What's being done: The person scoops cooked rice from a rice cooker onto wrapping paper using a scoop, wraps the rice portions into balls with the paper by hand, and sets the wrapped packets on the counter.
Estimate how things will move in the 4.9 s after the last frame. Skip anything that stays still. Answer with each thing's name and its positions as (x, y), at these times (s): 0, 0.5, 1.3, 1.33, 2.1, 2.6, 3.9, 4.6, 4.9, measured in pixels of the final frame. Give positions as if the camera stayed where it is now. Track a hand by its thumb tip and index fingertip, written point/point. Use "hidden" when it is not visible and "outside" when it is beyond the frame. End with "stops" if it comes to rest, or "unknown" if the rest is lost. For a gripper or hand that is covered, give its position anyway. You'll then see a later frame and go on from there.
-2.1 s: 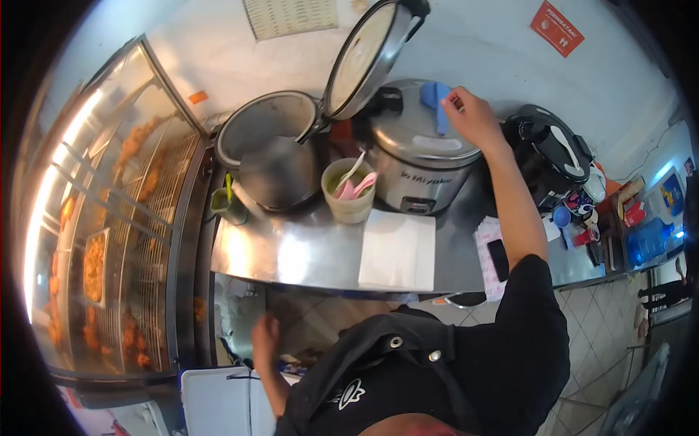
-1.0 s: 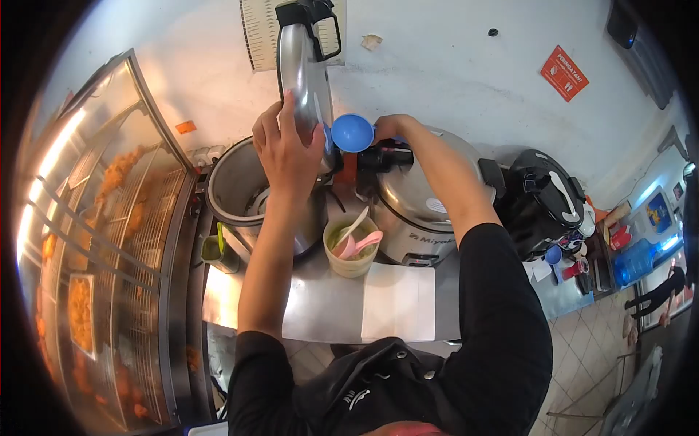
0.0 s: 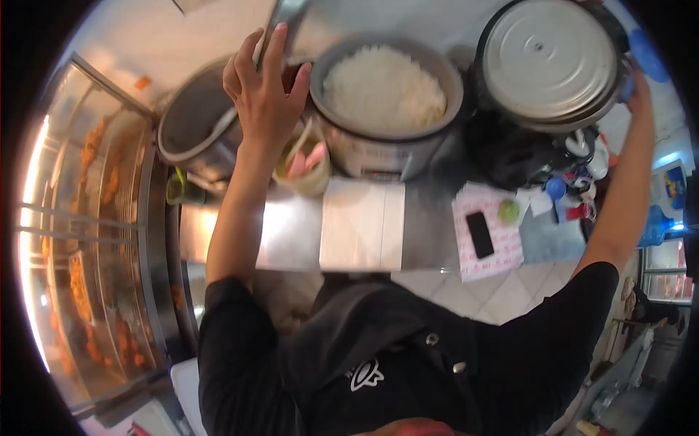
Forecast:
blue plastic rice scoop: hidden (433, 227) (415, 229) (408, 235) (402, 216) (401, 216) (403, 213) (412, 221) (414, 222)
rice cooker lid with cream inner plate: (284, 22) (274, 69) stops
stack of white wrapping papers: (363, 226) (363, 226) (363, 226) (363, 226) (363, 226) (363, 226) (370, 225) (384, 229) (381, 232)
left hand: (304, 73)/(299, 40) (372, 248)/(356, 231) (394, 249)/(389, 244) (393, 250)/(389, 244) (377, 234)/(356, 221) (375, 230)/(359, 219) (344, 231)/(327, 224) (351, 251)/(339, 224) (393, 247)/(391, 224)
right hand: (630, 57)/(622, 54) (436, 235)/(434, 227) (408, 232)/(408, 228) (407, 234)/(409, 227) (398, 227)/(399, 225) (397, 229)/(398, 226) (404, 227)/(410, 226) (415, 231)/(420, 226) (416, 232)/(423, 227)

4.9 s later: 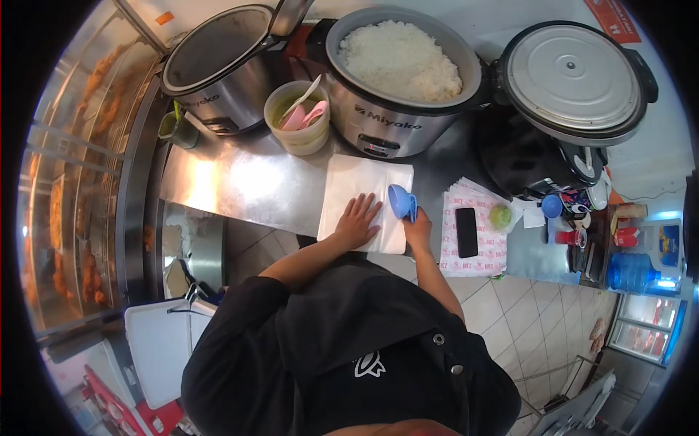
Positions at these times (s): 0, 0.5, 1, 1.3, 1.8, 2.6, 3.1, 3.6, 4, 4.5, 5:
blue plastic rice scoop: (402, 203) (470, 180) (435, 36) (425, 58) (391, 81) (401, 82) (385, 77) (449, 104) (398, 196) (387, 201) (422, 98)
round portion of white rice: hidden hidden hidden hidden hidden hidden (371, 78) (420, 88) (399, 132) (380, 174) (367, 202)
left hand: (375, 224)/(377, 200) (390, 226)/(398, 201) (379, 175)/(365, 138) (367, 141)/(350, 102) (368, 142)/(355, 103) (366, 138)/(351, 98) (362, 142)/(353, 103) (288, 268)/(290, 256) (254, 283)/(257, 276) (266, 266)/(270, 256) (329, 246)/(338, 230)
right hand: (402, 214)/(410, 210) (461, 195)/(470, 178) (440, 31)/(444, 28) (429, 49)/(433, 50) (391, 73)/(402, 77) (407, 72)/(416, 70) (398, 70)/(412, 76) (445, 133)/(428, 132) (382, 225)/(391, 209) (381, 235)/(378, 207) (402, 166)/(425, 136)

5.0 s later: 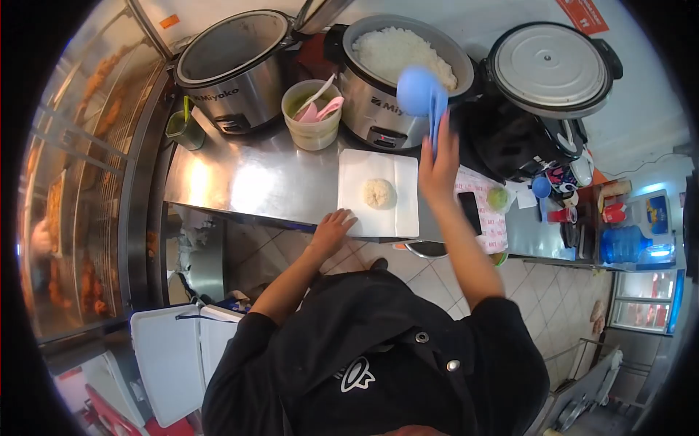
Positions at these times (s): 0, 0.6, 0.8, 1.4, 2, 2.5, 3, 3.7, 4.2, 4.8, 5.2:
blue plastic rice scoop: (422, 95) (420, 58) stops
left hand: (346, 234)/(355, 217) (351, 226)/(356, 212) (353, 227)/(360, 212) (358, 200)/(360, 195) (349, 183)/(347, 184) (379, 210)/(379, 191) (381, 210)/(385, 192) (380, 208)/(383, 191) (357, 202)/(361, 187) (359, 195)/(362, 190) (363, 187)/(365, 177)
right hand: (424, 142)/(442, 115) (395, 224)/(394, 222) (394, 222)/(395, 222) (396, 213)/(398, 202) (405, 195)/(405, 196) (397, 169)/(401, 160) (396, 180)/(394, 168) (388, 196)/(384, 187) (396, 210)/(396, 195) (396, 202)/(395, 195) (397, 199)/(397, 188)

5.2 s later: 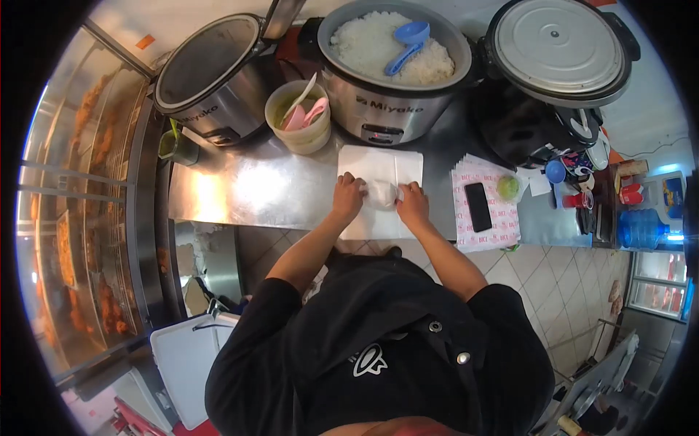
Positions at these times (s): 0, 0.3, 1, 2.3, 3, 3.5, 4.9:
blue plastic rice scoop: (410, 40) (410, 40) (410, 40) (412, 39) (408, 12) (362, 53) (370, 64)
white paper rice wrapper: (380, 194) (384, 194) (374, 211) (210, 155) stops
left hand: (362, 188)/(363, 177) (376, 184)/(370, 178) (357, 194)/(376, 192) (220, 153)/(196, 151) (290, 138)/(281, 109) (303, 63)/(298, 46) (300, 65)/(296, 44)
right hand: (399, 197)/(399, 186) (397, 193)/(398, 186) (381, 206)/(376, 181) (404, 43)/(419, 45) (416, 13)/(419, 7) (380, 48)/(380, 44) (381, 55)/(394, 56)

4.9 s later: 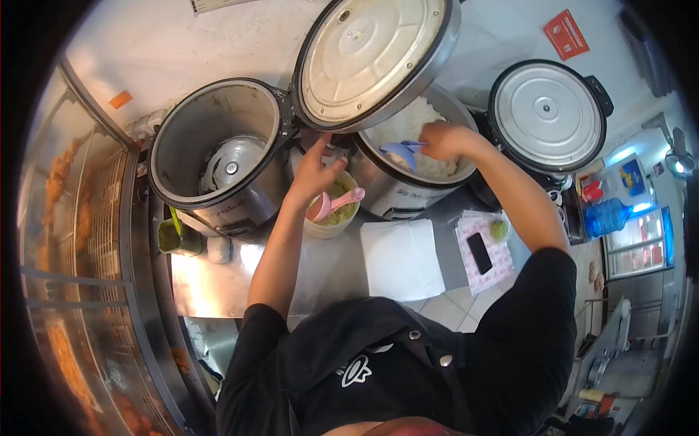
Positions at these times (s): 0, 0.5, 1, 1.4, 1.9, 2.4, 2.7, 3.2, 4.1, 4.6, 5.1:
blue plastic rice scoop: (401, 152) (395, 134) (459, 181) (418, 261) (401, 261) (403, 262) (405, 257) (422, 120) stops
round portion of white rice: hidden (389, 137) (455, 170) (415, 258) hidden hidden hidden (402, 259) stops
left hand: (343, 158)/(330, 130) (350, 163)/(335, 133) (377, 277)/(380, 261) (380, 279)/(374, 248) (379, 282)/(372, 245) (378, 282)/(371, 244) (376, 279)/(369, 245) (386, 294)/(386, 283) (391, 300)/(393, 289) (395, 301)/(396, 291) (396, 291)/(397, 283)
right hand: (422, 149)/(428, 147) (432, 139)/(433, 144) (480, 213)/(463, 210) (440, 274)/(434, 272) (418, 285)/(419, 264) (427, 285)/(416, 265) (431, 283)/(430, 265) (459, 239)/(462, 231) (410, 294)/(409, 290) (412, 285)/(410, 280) (429, 284)/(425, 275)

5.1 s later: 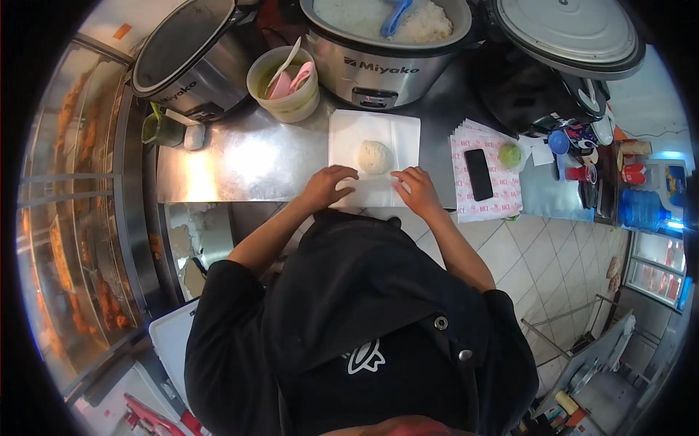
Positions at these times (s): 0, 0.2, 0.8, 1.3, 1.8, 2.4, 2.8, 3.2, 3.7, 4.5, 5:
blue plastic rice scoop: (395, 13) (395, 13) (395, 13) (395, 13) (395, 13) (395, 13) (395, 13) (395, 13) (395, 13) (395, 13) outside
white paper rice wrapper: (374, 155) (374, 158) (373, 157) (372, 152) (370, 151) (374, 161) (376, 159) (375, 160) (381, 159) (276, 179) (220, 143)
left hand: (350, 186)/(354, 177) (341, 192)/(348, 185) (351, 165)/(346, 151) (371, 179)/(375, 158) (367, 176)/(374, 157) (353, 169)/(359, 154) (356, 149)/(361, 132) (352, 165)/(359, 154) (363, 154)/(360, 144) (246, 167)/(278, 161) (223, 133)/(210, 151)
right hand: (396, 187)/(392, 175) (403, 196)/(403, 189) (408, 140)/(413, 135) (398, 136)/(397, 121) (382, 158)/(380, 154) (391, 181)/(391, 166) (397, 157)/(401, 154) (392, 170)/(391, 163) (390, 161)/(394, 156) (281, 173)/(277, 147) outside

